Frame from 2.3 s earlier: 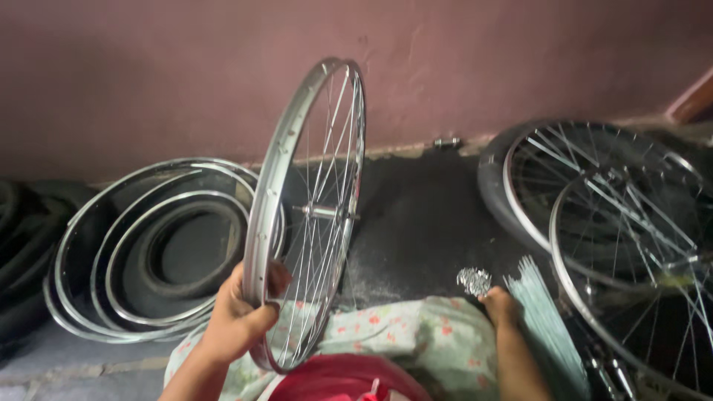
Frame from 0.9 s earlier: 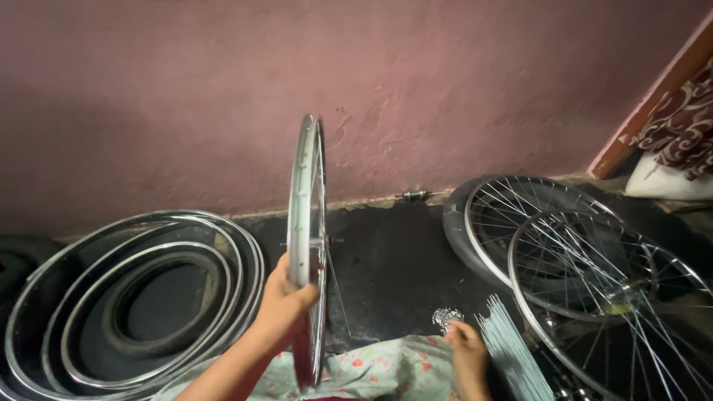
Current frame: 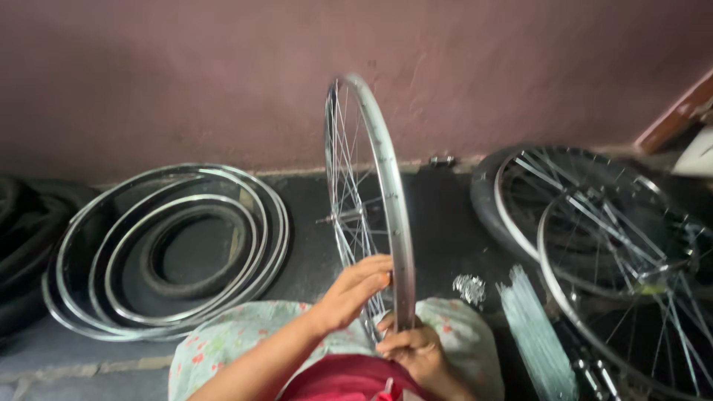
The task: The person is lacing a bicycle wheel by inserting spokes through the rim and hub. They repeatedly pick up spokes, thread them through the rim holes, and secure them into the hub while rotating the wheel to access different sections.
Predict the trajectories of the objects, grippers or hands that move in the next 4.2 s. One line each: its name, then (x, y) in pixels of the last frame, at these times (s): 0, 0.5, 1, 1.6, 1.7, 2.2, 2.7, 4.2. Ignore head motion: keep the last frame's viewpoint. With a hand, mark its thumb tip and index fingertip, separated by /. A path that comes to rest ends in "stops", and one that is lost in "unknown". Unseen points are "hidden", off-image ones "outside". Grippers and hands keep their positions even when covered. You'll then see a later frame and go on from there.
partly laced silver bicycle wheel: (368, 214) (347, 211) (356, 210) (361, 212) (361, 210) (357, 210) (351, 207) (356, 212)
left hand: (384, 281)/(398, 271) (388, 275)/(395, 275) (392, 271)/(398, 270) (402, 268)/(407, 267) (402, 268)/(406, 265) (401, 266)/(406, 264) (394, 265)/(401, 263) (404, 271)/(409, 271)
right hand: (382, 354)/(382, 352) (386, 366)/(383, 360) (444, 330)/(432, 324) (423, 276)/(423, 269) (422, 275)/(421, 267) (416, 271)/(415, 265) (409, 280)/(407, 273) (415, 275)/(413, 269)

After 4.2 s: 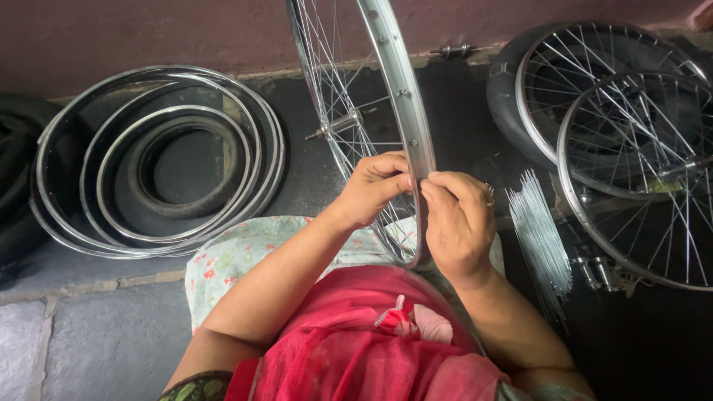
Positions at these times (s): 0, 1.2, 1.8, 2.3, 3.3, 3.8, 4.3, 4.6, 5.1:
left hand: (412, 180)/(418, 180) (415, 194)/(422, 192) (414, 192)/(422, 189) (415, 196)/(421, 194) (409, 199)/(415, 196) (409, 203)/(417, 204) (410, 202)/(416, 203) (409, 204)/(425, 206) (400, 213)/(412, 212)
right hand: (427, 186)/(427, 179) (434, 205)/(426, 198) (426, 204)/(428, 197) (424, 78)/(408, 59) (417, 20)/outside (439, 236)/(441, 211) (420, 249)/(420, 220) stops

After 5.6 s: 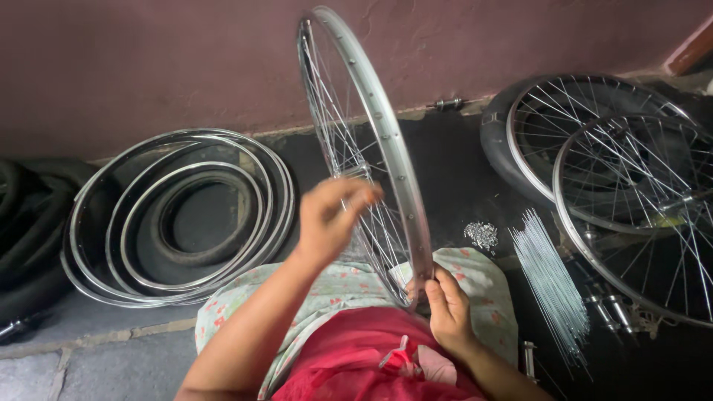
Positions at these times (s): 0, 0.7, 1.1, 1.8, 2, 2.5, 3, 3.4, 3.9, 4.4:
partly laced silver bicycle wheel: (365, 165) (369, 165) (370, 163) (366, 167) (367, 165) (360, 159) (325, 175) (322, 171) (326, 154) (325, 169)
left hand: (375, 197)/(378, 190) (385, 141)/(396, 140) (400, 220)/(394, 195) (485, 370)/(465, 292) outside outside (309, 215)/(264, 154) (264, 219)/(254, 174) (260, 190)/(252, 148) (270, 194)/(257, 141)
right hand: (430, 283)/(419, 266) (432, 282)/(420, 264) (430, 283)/(420, 267) (409, 278)/(398, 262) (392, 268)/(388, 242) (372, 232)/(375, 198) (336, 296)/(330, 262) (356, 253)/(356, 230) (344, 240)/(343, 224) (346, 251)/(334, 247)

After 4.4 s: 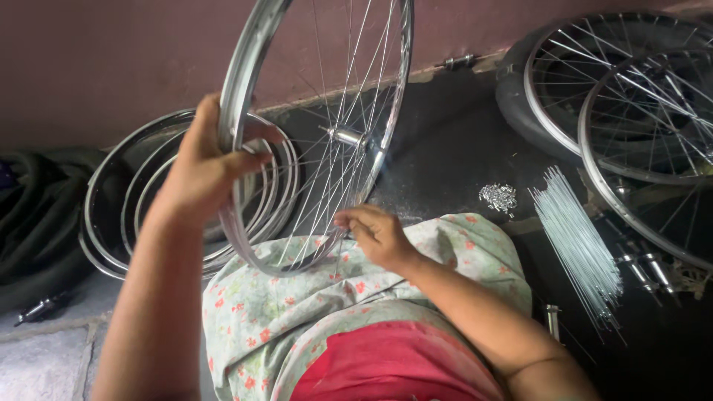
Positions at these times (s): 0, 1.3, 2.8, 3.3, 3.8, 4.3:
partly laced silver bicycle wheel: (323, 131) (334, 123) (337, 137) (330, 133) (308, 131) (286, 137)
left hand: (264, 158)/(247, 102) (277, 94)/(276, 48) (286, 181)/(255, 95) (304, 228)/(257, 165) (271, 163)/(277, 132) (256, 254)/(247, 226)
right hand: (353, 220)/(340, 216) (336, 168)/(323, 158) (336, 85)/(330, 74) (314, 126)/(307, 116) (318, 144)/(317, 127) (484, 194)/(482, 186)

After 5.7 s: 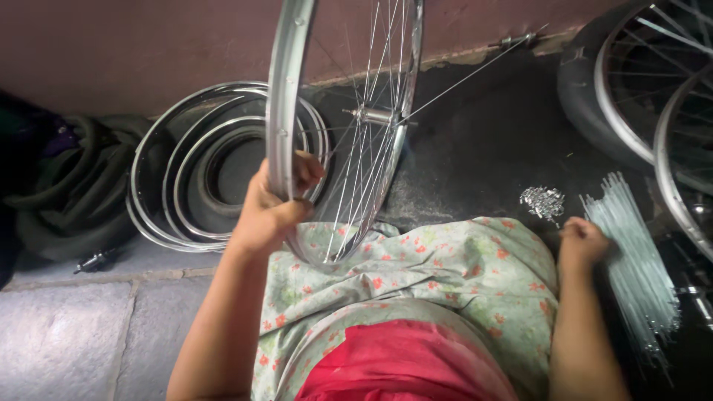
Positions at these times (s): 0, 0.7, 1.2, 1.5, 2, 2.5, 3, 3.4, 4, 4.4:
partly laced silver bicycle wheel: (351, 115) (392, 122) (400, 124) (395, 132) (398, 130) (394, 130) (387, 133) (384, 134) stops
left hand: (307, 211)/(304, 172) (421, 210)/(445, 185) (445, 203)/(448, 198) (429, 218)/(431, 218) (445, 206)/(449, 205) (443, 205)/(450, 203) (437, 207)/(444, 208) (434, 207)/(440, 208) (430, 221)/(439, 224) (427, 226)/(437, 226)
right hand: (570, 213)/(574, 210) (414, 275)/(409, 269) (419, 284)/(416, 279) (416, 295)/(413, 291) (492, 242)/(489, 230) (459, 221)/(456, 214) (446, 219)/(446, 217) (443, 225)/(440, 221) (438, 243)/(428, 235) (445, 257)/(455, 239)

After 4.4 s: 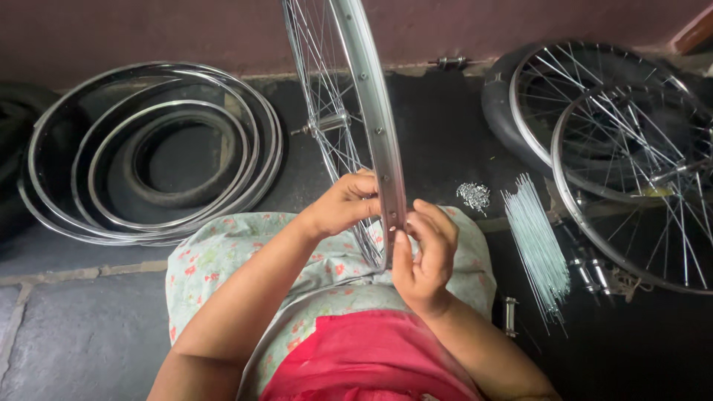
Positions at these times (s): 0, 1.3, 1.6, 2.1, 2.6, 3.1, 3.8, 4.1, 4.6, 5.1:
chrome wheel hub with axle: (510, 316) (510, 316) (510, 316) (510, 316) (510, 316) (510, 316) (522, 306) (524, 304) (582, 139) (440, 81)
left hand: (387, 208)/(395, 209) (388, 210)/(388, 212) (376, 212)/(385, 208) (384, 210)/(394, 202) (381, 214)/(387, 208) (388, 214)/(390, 211) (356, 105)/(361, 106) (375, 109)/(381, 111) (391, 113)/(399, 112) (393, 117)/(398, 115)
right hand: (403, 237)/(414, 216) (402, 250)/(412, 219) (402, 238)/(419, 219) (398, 212)/(395, 208) (395, 222)/(393, 219) (404, 225)/(404, 219) (499, 321)/(516, 295) (510, 299)/(539, 276) (583, 148)/(609, 126) (420, 86)/(499, 49)

